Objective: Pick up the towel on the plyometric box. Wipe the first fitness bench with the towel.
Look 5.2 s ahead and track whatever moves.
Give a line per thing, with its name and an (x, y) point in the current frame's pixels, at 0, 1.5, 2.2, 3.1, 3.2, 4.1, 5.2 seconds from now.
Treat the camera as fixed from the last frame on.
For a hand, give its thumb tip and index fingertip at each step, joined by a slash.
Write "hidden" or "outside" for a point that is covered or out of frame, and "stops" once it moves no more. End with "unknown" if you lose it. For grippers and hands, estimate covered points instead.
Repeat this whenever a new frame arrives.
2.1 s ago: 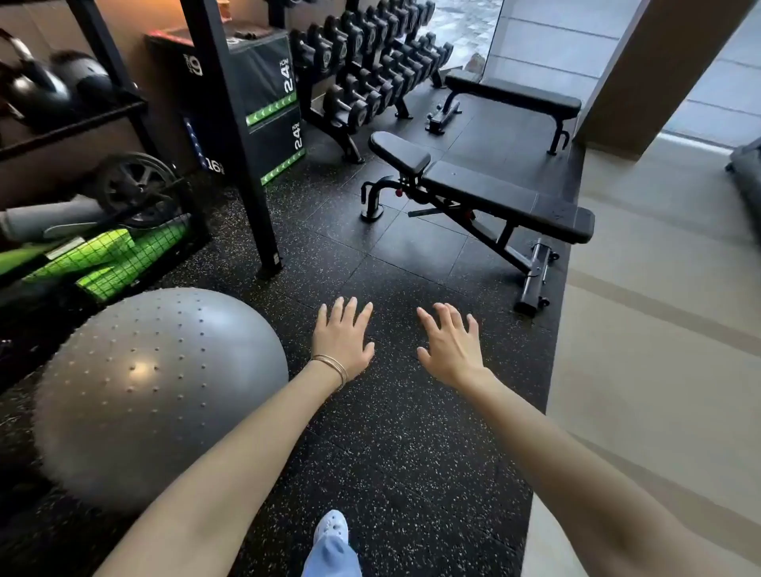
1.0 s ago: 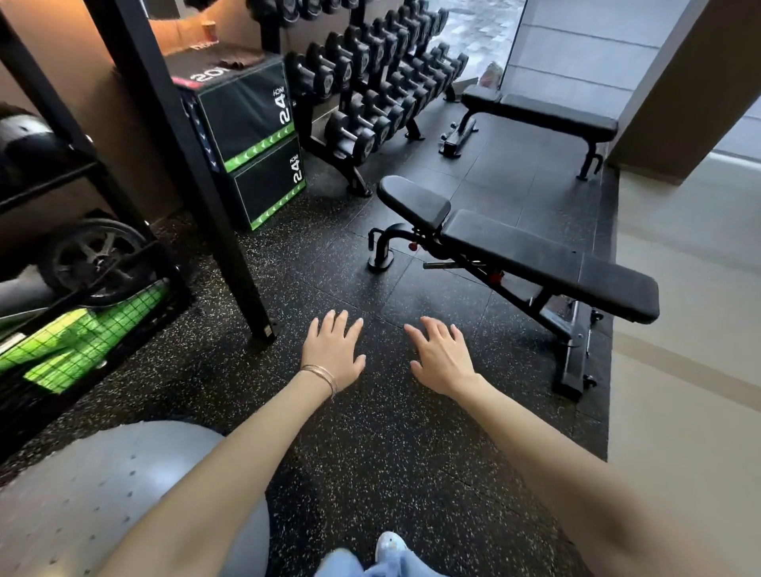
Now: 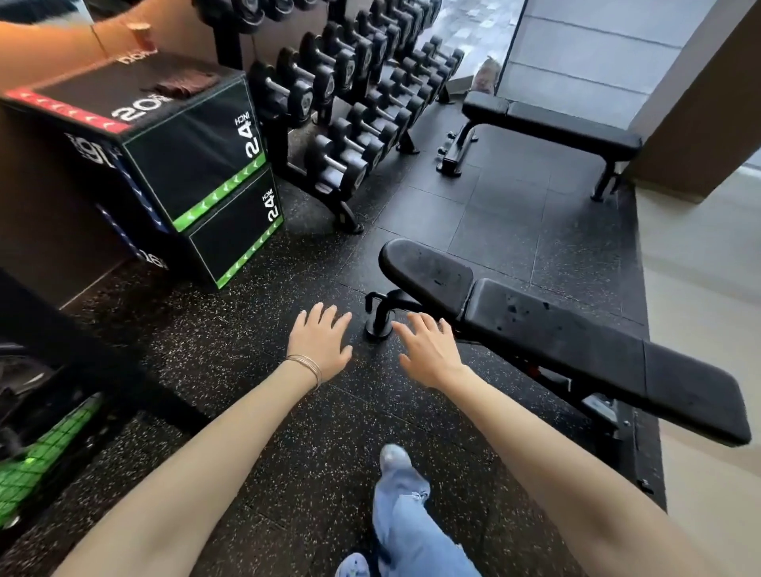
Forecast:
reddish-brown towel: (185, 83) (185, 83) (185, 83) (194, 87) (194, 88) (276, 127) (385, 220)
left hand: (351, 341)/(349, 306) (232, 131)/(229, 120) (195, 88)/(188, 78) (168, 87)/(169, 77) (166, 87)/(169, 77) (249, 99)/(265, 94) (365, 193)/(385, 189)
right hand: (400, 352)/(395, 317) (269, 139)/(263, 126) (228, 87)/(222, 78) (179, 91)/(185, 87) (180, 92)/(186, 88) (271, 122)/(281, 122) (385, 213)/(396, 215)

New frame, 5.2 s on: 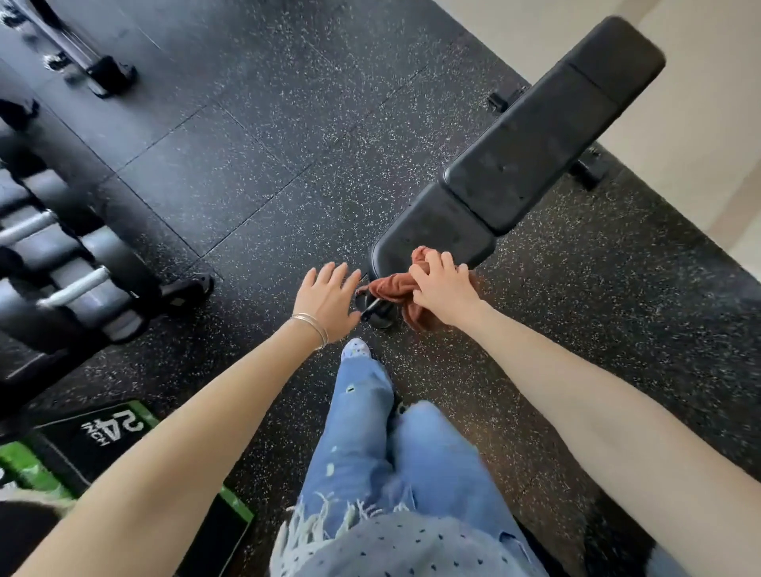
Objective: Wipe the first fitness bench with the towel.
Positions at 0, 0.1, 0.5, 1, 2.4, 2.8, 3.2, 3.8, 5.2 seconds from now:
reddish-brown towel: (416, 289) (416, 276) (402, 250) (400, 246) (439, 229) (419, 217) (433, 199) (439, 192) (437, 184)
left hand: (361, 307)/(357, 264) (363, 294)/(357, 253) (375, 283)/(364, 246) (375, 288)/(363, 248) (399, 248)/(382, 225) (409, 246)/(385, 223) (417, 240)/(393, 214) (429, 230)/(403, 206) (426, 222)/(408, 201)
right hand: (418, 289)/(419, 268) (416, 276)/(418, 258) (401, 252)/(400, 238) (397, 253)/(394, 243) (424, 230)/(436, 223) (409, 221)/(413, 211) (426, 200)/(434, 196) (439, 193)/(443, 183) (432, 182)/(437, 172)

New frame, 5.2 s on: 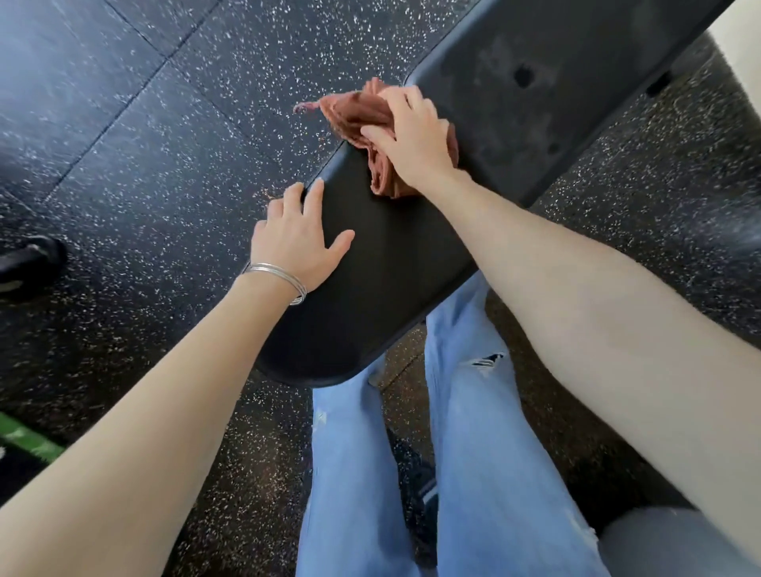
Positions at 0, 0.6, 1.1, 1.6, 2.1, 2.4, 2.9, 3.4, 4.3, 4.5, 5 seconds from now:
reddish-brown towel: (380, 131) (464, 126) (421, 77) (496, 146) (450, 77) (446, 106) (487, 168) (506, 113) (555, 76) (499, 13) outside
left hand: (348, 229)/(313, 177) (386, 174)/(337, 131) (408, 143)/(351, 114) (410, 138)/(351, 115) (409, 135)/(364, 105) (399, 147)/(361, 107) (396, 143)/(360, 106) (439, 103)/(402, 66) (454, 109)/(420, 49) (457, 104)/(416, 50) (480, 75)/(431, 29)
right hand: (367, 128)/(381, 100) (456, 138)/(459, 112) (394, 76)/(393, 41) (486, 161)/(472, 137) (433, 104)/(431, 64) (442, 120)/(422, 89) (483, 191)/(468, 167) (486, 129)/(497, 95) (555, 72)/(559, 41) (491, 13)/outside outside

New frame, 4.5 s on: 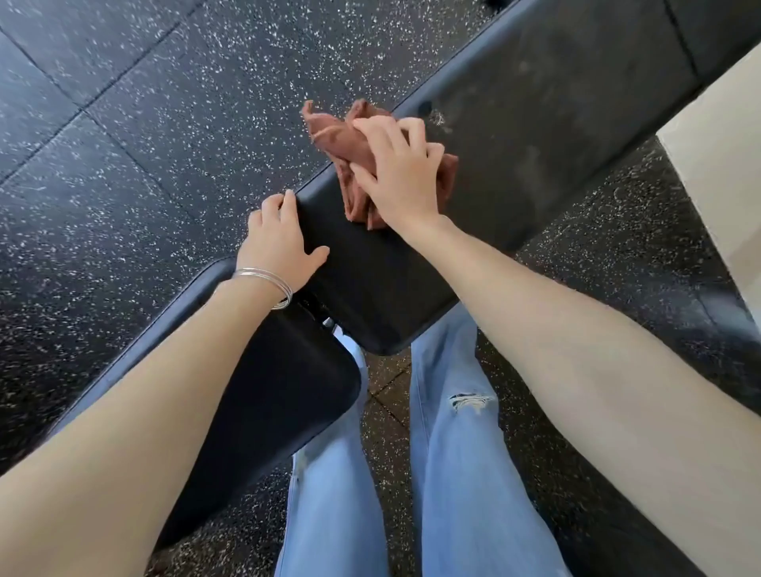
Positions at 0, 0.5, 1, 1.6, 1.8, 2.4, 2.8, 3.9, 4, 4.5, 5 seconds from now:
reddish-brown towel: (371, 161) (495, 142) (487, 31) (550, 46) (547, 135) (580, 152) (530, 194) (617, 83) (615, 93) (557, 12) outside
left hand: (325, 246)/(284, 186) (352, 217)/(303, 165) (395, 173)/(343, 129) (443, 139)/(395, 92) (447, 136)/(395, 91) (462, 137)/(414, 76) (460, 141)/(417, 76) (525, 66)/(479, 15) (531, 60)/(484, 10) (508, 68)/(458, 31) (497, 80)/(446, 43)
right hand: (360, 162)/(361, 123) (491, 154)/(499, 118) (490, 27)/outside (553, 48)/(563, 10) (544, 148)/(554, 112) (580, 161)/(603, 135) (534, 202)/(537, 169) (624, 95)/(618, 56) (632, 104)/(611, 73) (564, 1)/outside outside

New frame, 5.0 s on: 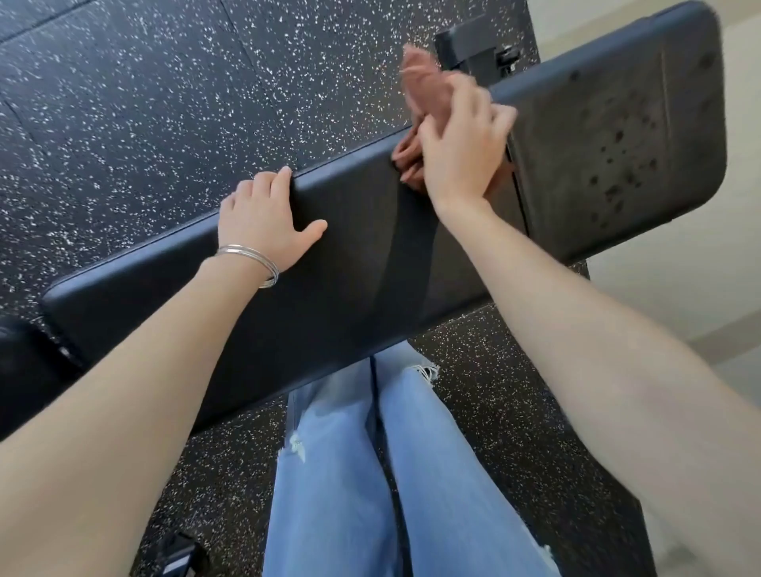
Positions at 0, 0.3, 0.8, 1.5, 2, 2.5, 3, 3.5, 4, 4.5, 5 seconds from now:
reddish-brown towel: (434, 125) (351, 168) (485, 238) (489, 225) (493, 83) (511, 94) (534, 93) (639, 88) (680, 23) (676, 55) (685, 185)
left hand: (320, 218)/(280, 163) (308, 229)/(272, 169) (359, 209)/(327, 144) (404, 192)/(375, 123) (451, 166)/(417, 101) (480, 154)/(443, 91) (506, 144)/(471, 81) (527, 134)/(490, 71) (556, 117)/(515, 63) (574, 113)/(545, 53) (561, 145)/(546, 72)
right hand: (432, 116)/(448, 82) (359, 167)/(349, 124) (485, 251)/(504, 219) (494, 238)/(503, 202) (496, 68)/(498, 30) (512, 97)/(513, 57) (533, 97)/(535, 61) (635, 99)/(654, 65) (685, 18)/outside (673, 61)/(681, 21) (686, 193)/(702, 168)

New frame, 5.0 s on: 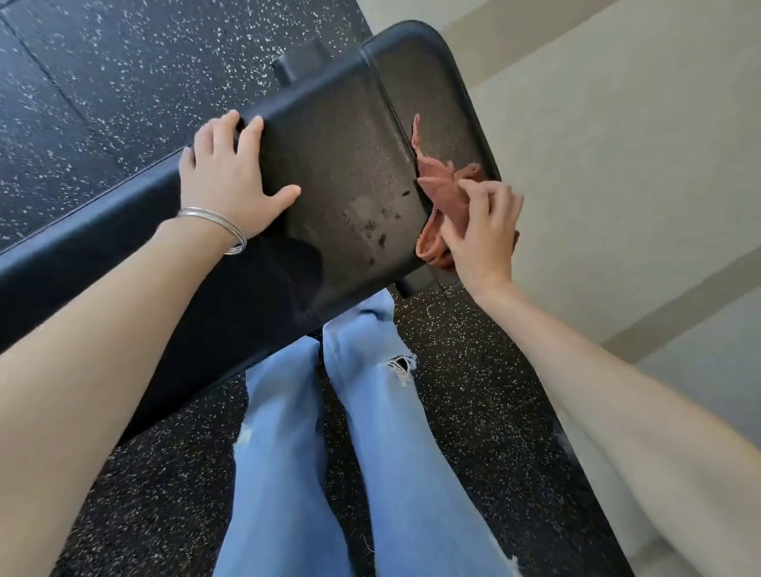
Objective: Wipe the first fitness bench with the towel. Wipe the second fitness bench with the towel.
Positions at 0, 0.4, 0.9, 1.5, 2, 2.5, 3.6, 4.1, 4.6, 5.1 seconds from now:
reddish-brown towel: (452, 208) (402, 198) (336, 267) (290, 273) (260, 220) (267, 188) (105, 441) hidden hidden hidden
left hand: (293, 186)/(251, 113) (232, 230)/(204, 152) (222, 238)/(201, 157) (210, 230)/(177, 152) (192, 211)/(140, 153) (208, 196)/(154, 151) outside unknown
right hand: (453, 217)/(465, 188) (408, 209)/(415, 173) (351, 290)/(351, 253) (298, 281)/(298, 243) (261, 238)/(240, 205) (281, 207)/(257, 169) (39, 490)/outside unknown

